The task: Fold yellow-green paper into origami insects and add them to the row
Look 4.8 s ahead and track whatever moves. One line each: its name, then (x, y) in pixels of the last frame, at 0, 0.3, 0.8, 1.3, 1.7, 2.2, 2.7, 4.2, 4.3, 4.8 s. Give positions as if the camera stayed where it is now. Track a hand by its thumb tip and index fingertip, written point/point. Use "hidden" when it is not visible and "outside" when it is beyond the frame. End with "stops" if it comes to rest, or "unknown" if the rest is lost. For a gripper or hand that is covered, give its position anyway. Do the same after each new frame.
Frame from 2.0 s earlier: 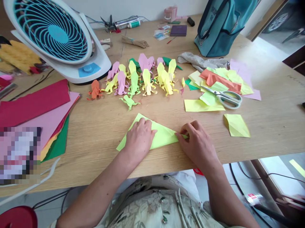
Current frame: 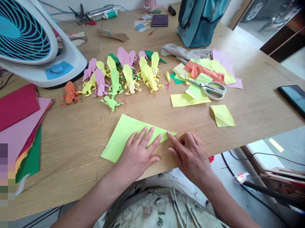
yellow-green folded paper sheet: (132, 136) (132, 136) (132, 136) (132, 135) (132, 137) (132, 137) (133, 136) (154, 129) (149, 131) (142, 139)
left hand: (158, 156)/(161, 137) (159, 156)/(161, 137) (159, 155)/(161, 137) (160, 156)/(161, 138) (165, 158)/(161, 136) (175, 170)/(161, 134) (159, 177)/(150, 142) (142, 187)/(132, 153) (141, 186)/(131, 154) (131, 175)/(126, 151)
right hand: (170, 148)/(167, 134) (171, 149)/(169, 135) (174, 149)/(172, 135) (168, 153)/(163, 138) (166, 156)/(160, 138) (166, 157)/(160, 138) (165, 159)/(158, 142) (172, 138)/(174, 118) (174, 138)/(175, 118) (160, 169)/(160, 146)

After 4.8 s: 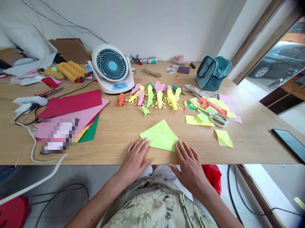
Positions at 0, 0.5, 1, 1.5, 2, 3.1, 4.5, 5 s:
yellow-green folded paper sheet: (163, 136) (170, 134) (160, 118) (158, 117) (160, 118) (159, 108) (159, 113) (151, 119)
left hand: (151, 158)/(150, 142) (141, 138)/(136, 130) (153, 119)/(146, 110) (153, 118)/(152, 112) (149, 115)/(144, 116) (159, 122)/(156, 122) (150, 115)/(147, 118) (156, 135)/(152, 141)
right hand: (171, 162)/(175, 144) (185, 151)/(181, 141) (170, 146)/(167, 131) (164, 115)/(168, 119) (166, 116)/(167, 119) (160, 125)/(161, 123) (163, 120)/(162, 121) (160, 126)/(158, 121)

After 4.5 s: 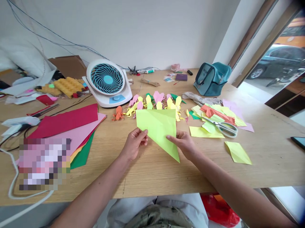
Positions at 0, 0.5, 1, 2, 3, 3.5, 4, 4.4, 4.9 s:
yellow-green folded paper sheet: (161, 129) (152, 137) (151, 162) (149, 163) stops
left hand: (151, 132)/(148, 135) (160, 157)/(155, 164) (151, 167)/(145, 160) (149, 165)/(148, 161) (155, 179)/(157, 169) outside/(167, 185) (161, 223)/(154, 179) (145, 221)/(141, 182) (141, 216)/(139, 181)
right hand: (166, 138)/(164, 137) (163, 146)/(161, 138) (168, 159)/(164, 151) (162, 167)/(158, 164) (162, 170)/(155, 161) (163, 171)/(155, 161) (164, 171)/(155, 160) stops

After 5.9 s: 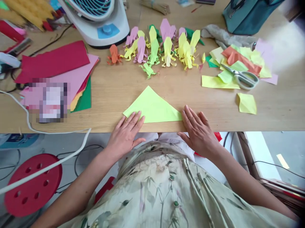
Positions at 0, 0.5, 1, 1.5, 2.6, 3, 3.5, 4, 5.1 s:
yellow-green folded paper sheet: (151, 108) (153, 112) (162, 96) (160, 74) (161, 61) (156, 62) (163, 66) (161, 72) (164, 69)
left hand: (148, 140)/(146, 118) (141, 113)/(134, 98) (149, 91)/(145, 83) (152, 74)/(147, 71) (155, 74)/(151, 80) (145, 65)/(139, 74) (142, 67)/(133, 71) (151, 73)/(150, 66) (144, 71)/(142, 59)
right hand: (178, 133)/(181, 112) (182, 120)/(181, 109) (165, 93)/(164, 93) (168, 69)/(168, 72) (158, 86)/(157, 84) (161, 89)/(165, 88) (177, 68)/(185, 69) (170, 76)/(171, 64) (175, 73)/(176, 63)

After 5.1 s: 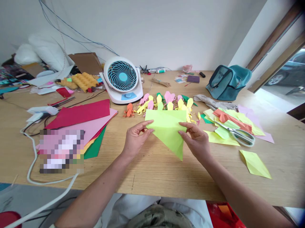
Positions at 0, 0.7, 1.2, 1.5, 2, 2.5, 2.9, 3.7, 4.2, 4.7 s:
yellow-green folded paper sheet: (170, 129) (169, 128) (169, 126) (169, 124) (169, 123) (169, 125) (170, 123) (165, 156) (160, 174) (162, 172)
left hand: (154, 130)/(153, 121) (152, 129)/(152, 122) (151, 129)/(151, 122) (151, 130)/(153, 124) (150, 129)/(152, 126) (148, 129)/(151, 126) (147, 128)/(150, 126) (151, 129)/(150, 131) (156, 143)/(158, 145) (161, 146)/(164, 143)
right hand: (179, 132)/(179, 125) (182, 132)/(181, 125) (183, 131)/(183, 124) (186, 130)/(185, 125) (187, 130)/(185, 129) (186, 131)/(185, 127) (186, 131)/(184, 130) (181, 155)/(183, 149) (174, 175)/(168, 166) (172, 174)/(168, 163)

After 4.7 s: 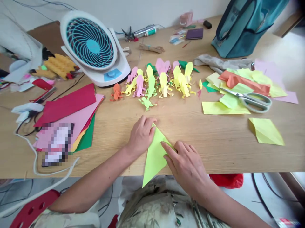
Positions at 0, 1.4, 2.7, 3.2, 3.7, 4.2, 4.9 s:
yellow-green folded paper sheet: (156, 154) (167, 124) (174, 137) (175, 137) (177, 138) (177, 141) (173, 139)
left hand: (153, 128)/(157, 124) (157, 126)/(160, 123) (168, 125)/(174, 124) (169, 126)/(176, 124) (169, 127)/(177, 123) (170, 125)/(174, 125) (164, 120)/(166, 124)
right hand: (167, 155)/(162, 144) (173, 127)/(180, 120) (178, 120)/(181, 114) (176, 119)/(176, 116) (177, 119)/(178, 120) (177, 121)/(180, 123) (176, 116)/(176, 120)

